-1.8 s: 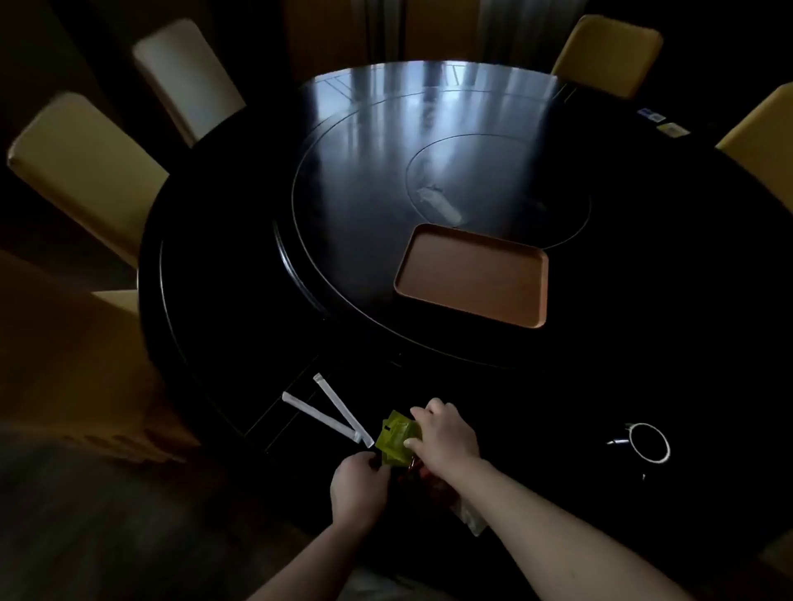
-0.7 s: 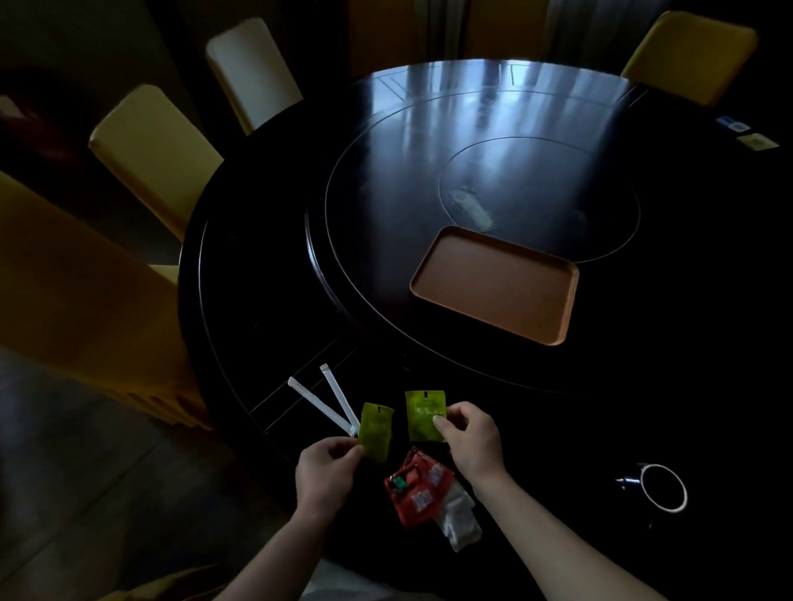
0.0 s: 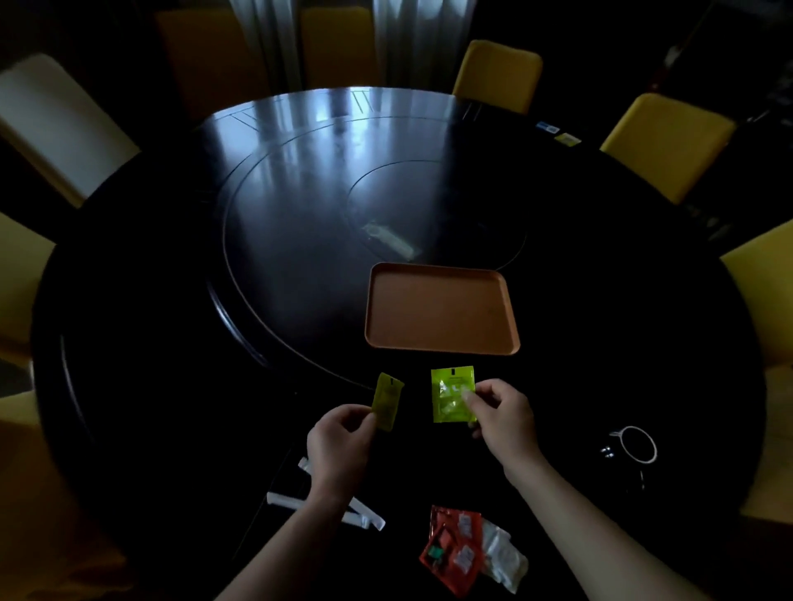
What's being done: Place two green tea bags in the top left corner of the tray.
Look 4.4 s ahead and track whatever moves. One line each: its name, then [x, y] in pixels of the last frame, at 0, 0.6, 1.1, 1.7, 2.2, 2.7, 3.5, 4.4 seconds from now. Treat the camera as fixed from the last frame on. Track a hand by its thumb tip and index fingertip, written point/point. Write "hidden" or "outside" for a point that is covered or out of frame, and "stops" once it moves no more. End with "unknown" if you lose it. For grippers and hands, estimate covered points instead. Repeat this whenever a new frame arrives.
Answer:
green tea bag: [387, 401] [416, 300] [416, 308] [406, 301] [396, 284] [396, 280] [394, 280] [390, 283]
green tea bag: [454, 394] [468, 303] [461, 316] [448, 309] [430, 290] [425, 286] stops
left hand: [375, 413]/[377, 412] [397, 328]/[397, 323] [407, 340]/[416, 321] [404, 333]/[409, 314] [402, 304]/[407, 289] [402, 296]/[398, 296] [398, 296]/[395, 289] [394, 307]/[391, 304]
right hand: [465, 393]/[469, 400] [475, 313]/[481, 311] [472, 329]/[469, 314] [450, 321]/[451, 310] [429, 302]/[432, 290] [425, 295]/[429, 282] [418, 291]/[424, 279] [427, 302]/[431, 293]

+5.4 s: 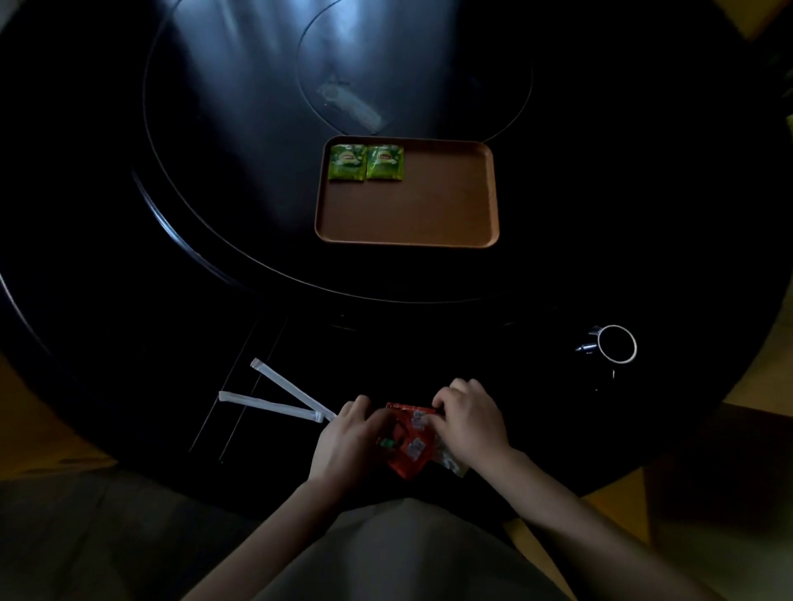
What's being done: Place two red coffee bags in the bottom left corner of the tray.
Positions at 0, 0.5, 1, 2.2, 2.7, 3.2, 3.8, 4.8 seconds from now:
red coffee bag: [404, 452] [400, 453] [361, 395] [364, 210] [362, 207] [365, 211] [366, 211] [354, 199]
red coffee bag: [415, 425] [410, 420] [412, 361] [420, 213] [411, 213] [406, 209] [412, 204] [387, 199]
left hand: [392, 450]/[394, 413] [389, 429]/[383, 424] [339, 389]/[334, 393] [360, 243]/[361, 225] [369, 230]/[365, 217] [363, 236]/[375, 211] [370, 233]/[373, 223] [360, 231]/[356, 216]
right hand: [424, 414]/[437, 404] [424, 404]/[439, 407] [434, 365]/[444, 368] [435, 220]/[441, 215] [417, 226]/[417, 203] [429, 215]/[410, 204] [421, 221]/[419, 199] [393, 217]/[396, 199]

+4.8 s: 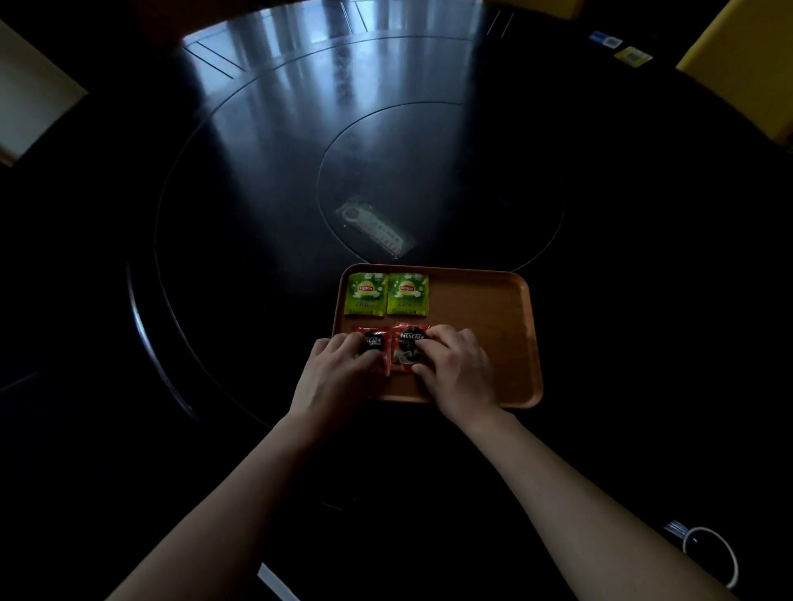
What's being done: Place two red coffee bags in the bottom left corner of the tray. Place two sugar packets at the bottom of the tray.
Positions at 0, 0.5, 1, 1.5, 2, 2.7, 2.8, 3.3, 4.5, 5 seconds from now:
brown sugar packet: outside outside outside outside outside outside outside outside [349, 389] [372, 392]
brown sugar packet: outside outside outside outside outside outside outside outside [454, 384] [432, 381]
left hand: [379, 381]/[374, 359] [376, 365]/[369, 347] [371, 366]/[370, 346] [369, 373]/[369, 345] [387, 510]/[391, 484] outside outside outside [343, 389]/[340, 393] [360, 390]/[358, 392]
right hand: [417, 365]/[421, 341] [412, 357]/[416, 334] [410, 358]/[413, 333] [412, 358]/[414, 332] [467, 466]/[469, 446] outside outside outside [479, 386]/[473, 383] [457, 384]/[451, 378]

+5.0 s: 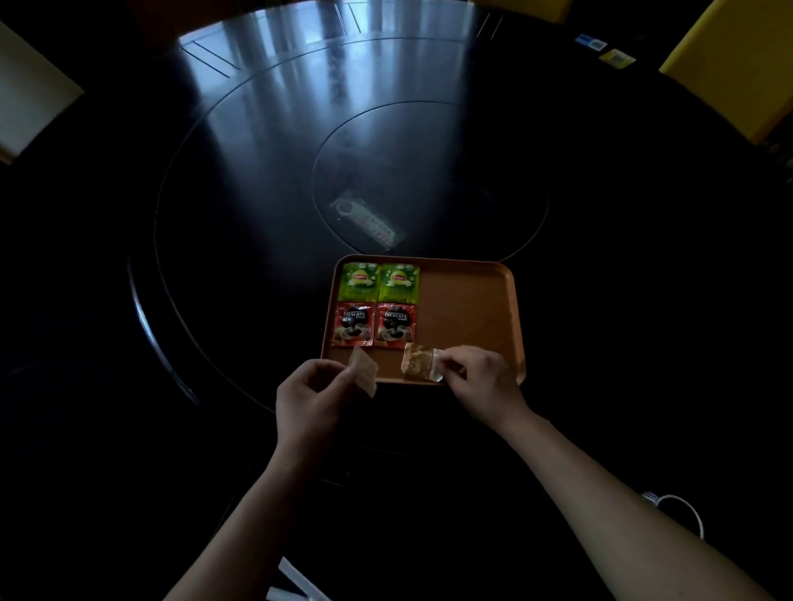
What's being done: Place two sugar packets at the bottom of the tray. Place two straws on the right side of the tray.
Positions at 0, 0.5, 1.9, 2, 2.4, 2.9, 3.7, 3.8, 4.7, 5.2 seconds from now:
brown sugar packet: [363, 371] [446, 355] [415, 368] [406, 367] [401, 366] [390, 365] stops
brown sugar packet: [421, 363] [425, 365] [370, 362] [367, 362] [356, 362] stops
white wrapped straw: [287, 596] [287, 596] [287, 596] [287, 596] [287, 596] [287, 596] [287, 596] [287, 596] outside [233, 596]
white wrapped straw: [304, 580] [304, 580] [304, 580] [304, 580] [304, 580] [304, 580] [304, 580] [304, 580] [275, 559] [307, 559]
left hand: [352, 368]/[350, 371] [416, 367]/[414, 359] [377, 398]/[372, 380] [374, 397]/[369, 380] [363, 398]/[359, 376] [363, 399]/[359, 376] [299, 490]/[300, 490] [268, 547]/[266, 558] [230, 594]/outside [230, 600]/[238, 600]
right hand: [444, 366]/[439, 360] [459, 346]/[459, 339] [421, 372]/[421, 363] [412, 370]/[413, 360] [412, 372]/[415, 366] [400, 370]/[403, 364] [388, 422]/[391, 422] [368, 469]/[370, 469] [278, 568]/[300, 557] [313, 569]/[324, 566]

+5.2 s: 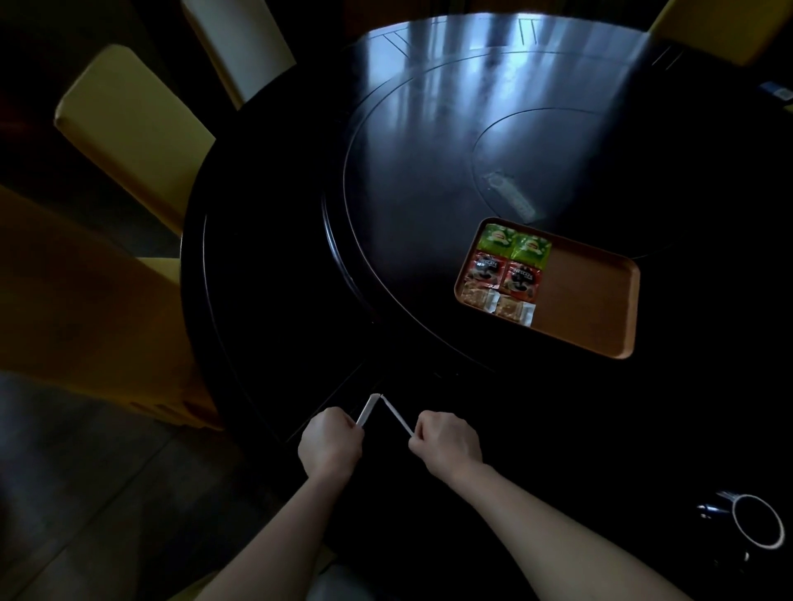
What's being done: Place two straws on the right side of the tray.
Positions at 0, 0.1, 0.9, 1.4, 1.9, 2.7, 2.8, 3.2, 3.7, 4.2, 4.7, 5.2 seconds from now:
white wrapped straw: [363, 418] [365, 417] [468, 392] [579, 296] [592, 279] [596, 274] [596, 274] [599, 272] [600, 274] [603, 271] [610, 267] [608, 263]
white wrapped straw: [406, 427] [407, 429] [498, 404] [605, 321] [616, 295] [619, 292] [620, 291] [618, 288] [621, 286] [621, 283] [626, 276] [626, 276]
left hand: [350, 427]/[355, 430] [355, 428]/[357, 431] [463, 377]/[464, 373] [568, 297]/[568, 296] [578, 274]/[575, 278] [571, 306]/[568, 291] [567, 304]/[571, 288] [572, 308]/[567, 294] [562, 312]/[568, 296] [562, 310]/[574, 287] [555, 301]/[573, 273] [479, 267]/[468, 262]
right hand: [413, 433]/[420, 436] [413, 435]/[420, 441] [502, 403]/[498, 408] [597, 325]/[596, 332] [609, 299]/[607, 307] [595, 316]/[604, 295] [596, 317]/[602, 301] [596, 317]/[598, 301] [593, 316]/[599, 290] [592, 317]/[597, 290] [606, 305]/[611, 286] [637, 328]/[650, 326]

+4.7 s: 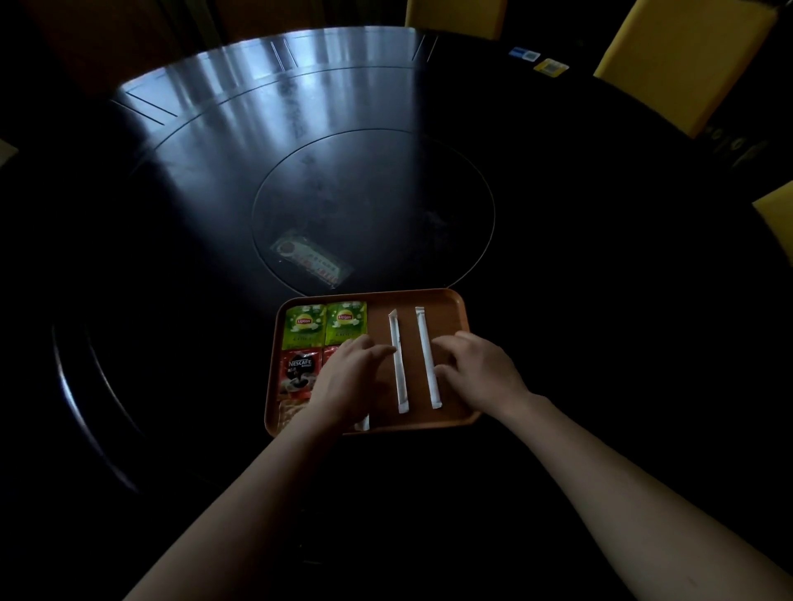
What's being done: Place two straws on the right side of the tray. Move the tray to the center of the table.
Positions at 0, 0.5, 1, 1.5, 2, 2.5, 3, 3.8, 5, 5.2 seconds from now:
brown rectangular tray: [372, 362] [373, 362] [373, 362] [373, 362] [373, 340] [368, 295] [366, 249] [364, 243] [361, 202] [360, 200]
left hand: [385, 382]/[392, 340] [283, 383]/[271, 379] [273, 392]/[272, 393] [273, 393]/[280, 390] [273, 371]/[279, 371] [276, 320]/[284, 320] [283, 270]/[291, 273] [312, 293]/[286, 283] [311, 245]/[290, 236] [316, 258]/[293, 238]
right hand: [437, 365]/[436, 337] [477, 374]/[490, 364] [470, 383]/[478, 379] [475, 380]/[480, 383] [476, 353]/[481, 353] [461, 305]/[467, 307] [450, 258]/[454, 261] [429, 282]/[447, 266] [419, 234]/[439, 220] [422, 234]/[441, 224]

